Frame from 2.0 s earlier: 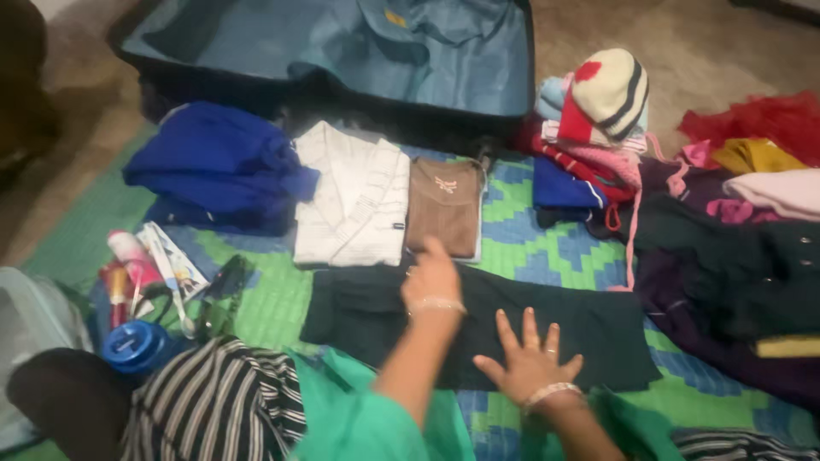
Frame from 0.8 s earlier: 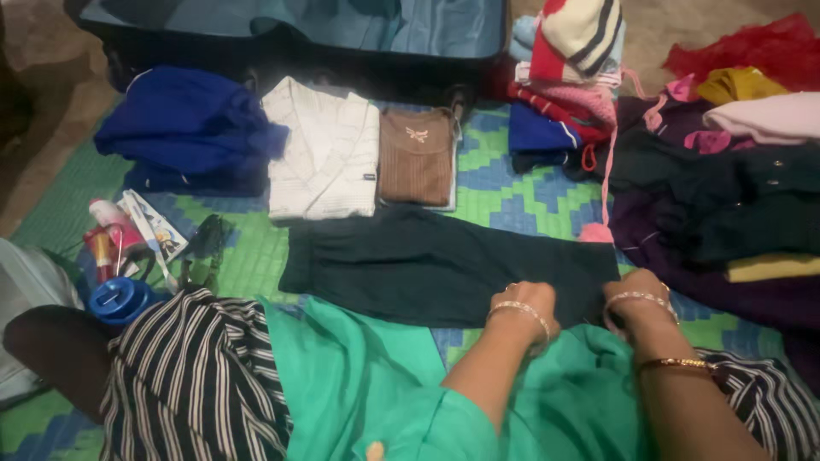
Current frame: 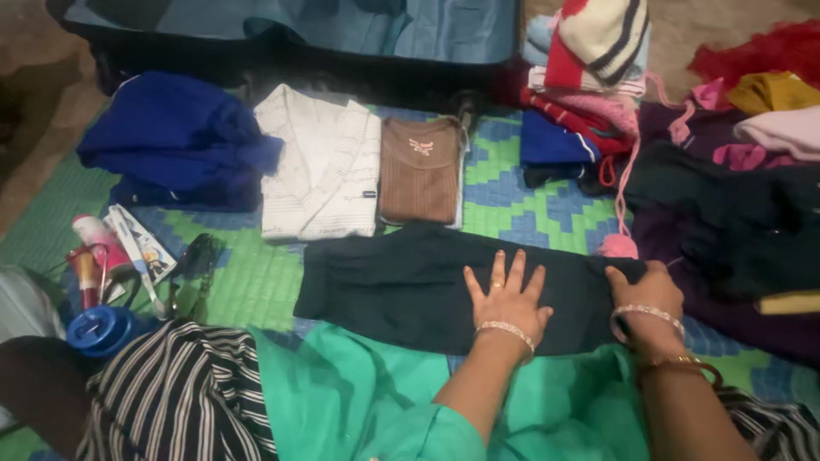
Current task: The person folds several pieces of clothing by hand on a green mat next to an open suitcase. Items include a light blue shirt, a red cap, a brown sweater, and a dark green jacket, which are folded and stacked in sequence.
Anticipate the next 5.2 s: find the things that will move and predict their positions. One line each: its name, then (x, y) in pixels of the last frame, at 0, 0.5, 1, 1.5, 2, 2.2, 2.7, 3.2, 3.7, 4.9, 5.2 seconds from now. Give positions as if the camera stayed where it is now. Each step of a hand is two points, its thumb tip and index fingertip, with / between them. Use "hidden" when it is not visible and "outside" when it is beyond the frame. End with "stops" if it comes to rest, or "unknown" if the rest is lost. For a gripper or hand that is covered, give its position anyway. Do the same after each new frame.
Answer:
dark green trousers: (461, 292) (522, 291) (414, 302) (394, 292) (417, 298) (466, 293) (441, 270) (445, 272) (473, 288) (480, 257) (443, 156)
left hand: (549, 311)/(540, 266) (538, 323)/(520, 265) (438, 222)/(448, 244) (351, 259)/(342, 255) (359, 275)/(326, 268) (408, 260)/(376, 254) (418, 237)/(424, 254) (442, 258)/(418, 252) (441, 240)/(441, 254) (461, 233)/(425, 225) (414, 137)/(385, 115)
right hand: (613, 275)/(646, 272) (695, 272)/(725, 259) (447, 260)/(461, 237) (396, 287)/(400, 249) (484, 285)/(513, 276) (528, 273)/(546, 278) (447, 278)/(459, 234) (437, 290)/(448, 251) (514, 212)/(526, 229) (504, 239)/(524, 242) (475, 146)/(503, 133)

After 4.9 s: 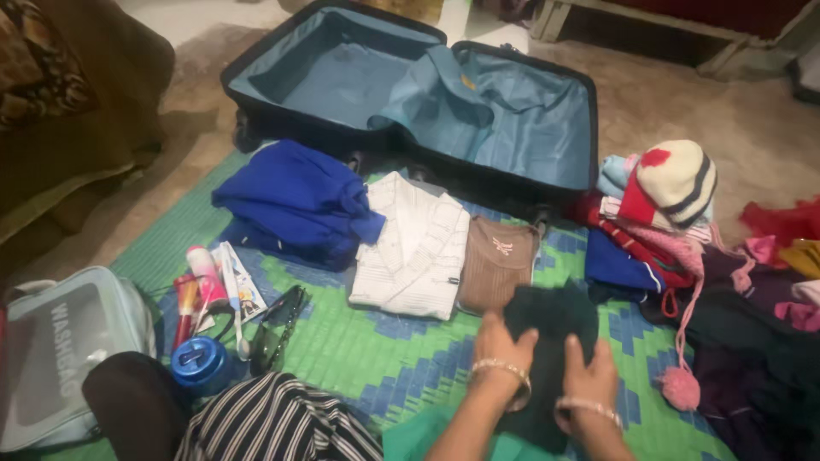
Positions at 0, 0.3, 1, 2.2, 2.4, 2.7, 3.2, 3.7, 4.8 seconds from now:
dark green trousers: (551, 356) (531, 257) (501, 245) (520, 252) stops
dark green buttoned jacket: (762, 346) (762, 346) (762, 346) (762, 346) outside outside outside (712, 364) (609, 372)
left hand: (535, 329)/(496, 313) (505, 235)/(481, 211) (489, 243)/(486, 216) outside outside outside (792, 322)/(755, 302) (541, 276)/(541, 253) (520, 309)/(526, 293)
right hand: (567, 339)/(583, 346) (550, 249)/(576, 241) (491, 249)/(494, 220) outside outside outside outside (610, 357)/(608, 337) (561, 343)/(558, 302)

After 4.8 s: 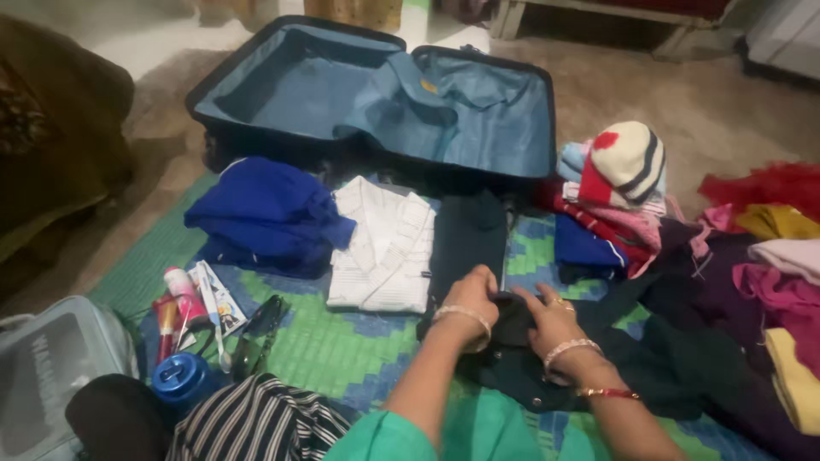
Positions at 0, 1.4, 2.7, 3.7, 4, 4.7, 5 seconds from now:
dark green buttoned jacket: (564, 352) (579, 266) (529, 348) (529, 349) (537, 334) (556, 331) (548, 338)
left hand: (481, 302)/(487, 286) (483, 192)/(487, 195) (568, 306)/(574, 297) (622, 323)/(612, 305) (648, 285)/(648, 264) (632, 279)/(619, 273) (600, 349)/(586, 339)
right hand: (528, 331)/(522, 292) (612, 286)/(610, 272) (654, 335)/(651, 320) (652, 323)/(645, 299) (657, 326)/(661, 301) (682, 302)/(691, 289) (647, 339)/(647, 326)

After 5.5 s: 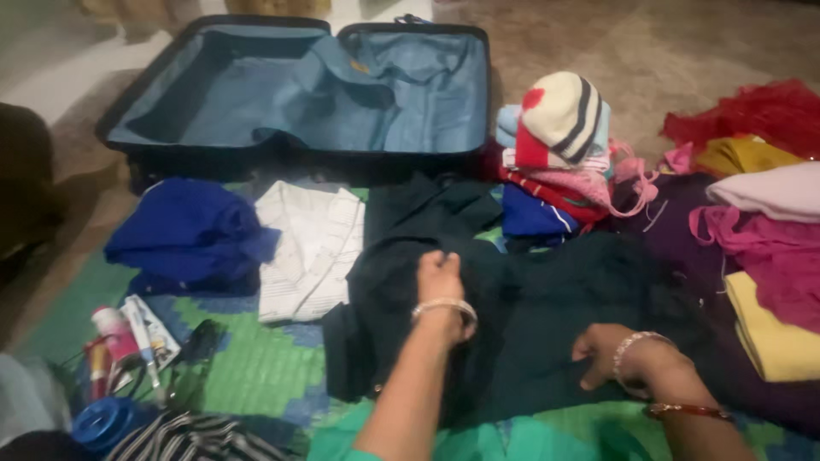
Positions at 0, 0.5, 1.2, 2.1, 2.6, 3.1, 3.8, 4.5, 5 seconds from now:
dark green buttoned jacket: (512, 327) (516, 315) (503, 302) (519, 362) (507, 359) (495, 358) (473, 373) (471, 354) (488, 350)
left hand: (457, 256)/(450, 254) (432, 183)/(398, 184) (400, 304)/(383, 296) (398, 410)/(385, 378) (395, 396)/(378, 362) (404, 365)/(391, 347) (370, 349)/(366, 333) (369, 280)/(415, 325) (388, 357)/(385, 353)
right hand: (589, 393)/(580, 362) (579, 341)/(584, 320) (648, 352)/(637, 316) (682, 385)/(689, 361) (641, 334)/(651, 329) (462, 320)/(474, 324) (457, 270)/(470, 281) (482, 253)/(494, 254) (445, 351)/(444, 339)

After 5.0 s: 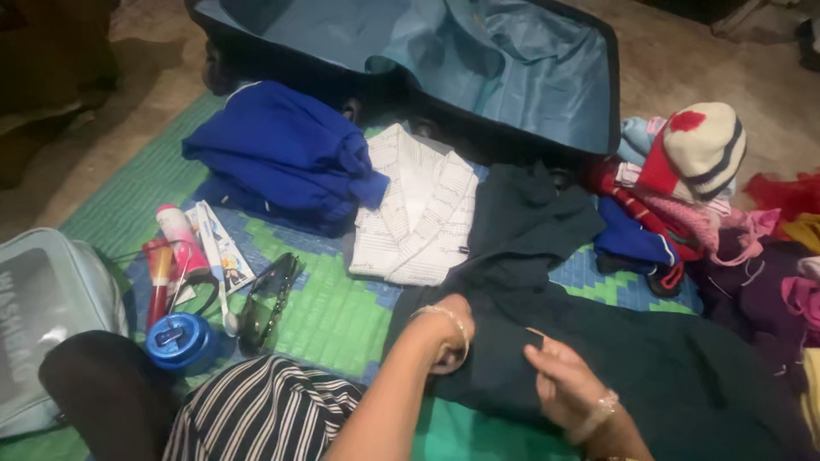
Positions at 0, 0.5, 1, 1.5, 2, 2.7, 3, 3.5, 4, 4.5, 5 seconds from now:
dark green buttoned jacket: (583, 359) (585, 362) (583, 368) (578, 366) (582, 373) (576, 373) (568, 371) (574, 374) (581, 375) (579, 368) (565, 376)
left hand: (469, 338)/(459, 331) (452, 352)/(444, 335) (488, 376)/(478, 334) (549, 375)/(530, 304) (592, 369)/(587, 321) (579, 329)/(575, 313) (556, 286)/(549, 281) (565, 299)/(556, 295) (565, 301)/(558, 299) (588, 294)/(581, 284) (570, 300)/(567, 302)
right hand: (532, 348)/(526, 333) (500, 340)/(507, 327) (517, 337)/(525, 328) (558, 352)/(581, 309) (613, 367)/(613, 327) (658, 337)/(656, 312) (658, 334)/(657, 320) (695, 353)/(693, 329) (690, 375)/(682, 352) (744, 356)/(738, 350) (742, 373)/(726, 361)

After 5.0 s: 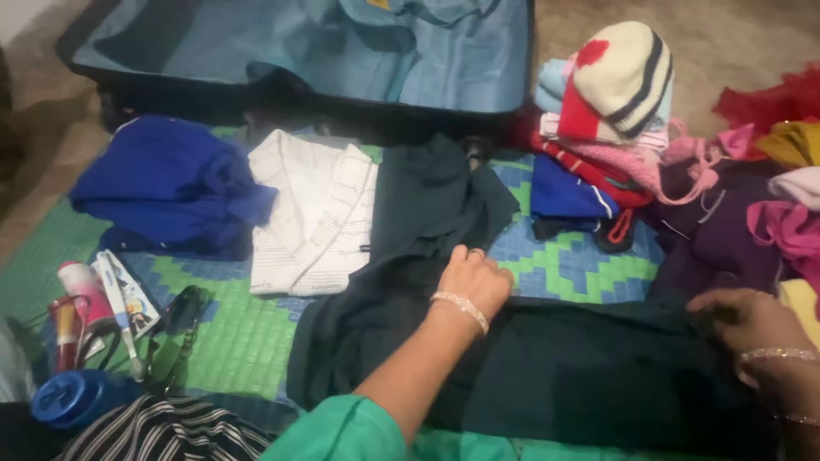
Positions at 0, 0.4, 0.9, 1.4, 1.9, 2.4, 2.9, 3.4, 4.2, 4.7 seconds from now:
dark green buttoned jacket: (512, 361) (516, 356) (506, 353) (510, 352) (527, 369) (530, 364) (514, 376) (499, 384) (522, 384) (512, 384)
left hand: (494, 280)/(494, 283) (490, 273)/(490, 274) (487, 276)/(488, 275) (482, 271)/(481, 272) (484, 333)/(478, 335) (481, 356)/(478, 352) (426, 321)/(433, 302) (384, 315)/(384, 282) (402, 378)/(418, 342) (428, 360)/(443, 331)
right hand: (716, 326)/(698, 315) (693, 308)/(704, 283) (652, 301)/(664, 277) (644, 290)/(649, 279) (699, 352)/(678, 344) (638, 321)/(643, 325) (526, 312)/(536, 316) (496, 277)/(504, 297) (490, 330)/(469, 322) (499, 323)/(468, 316)

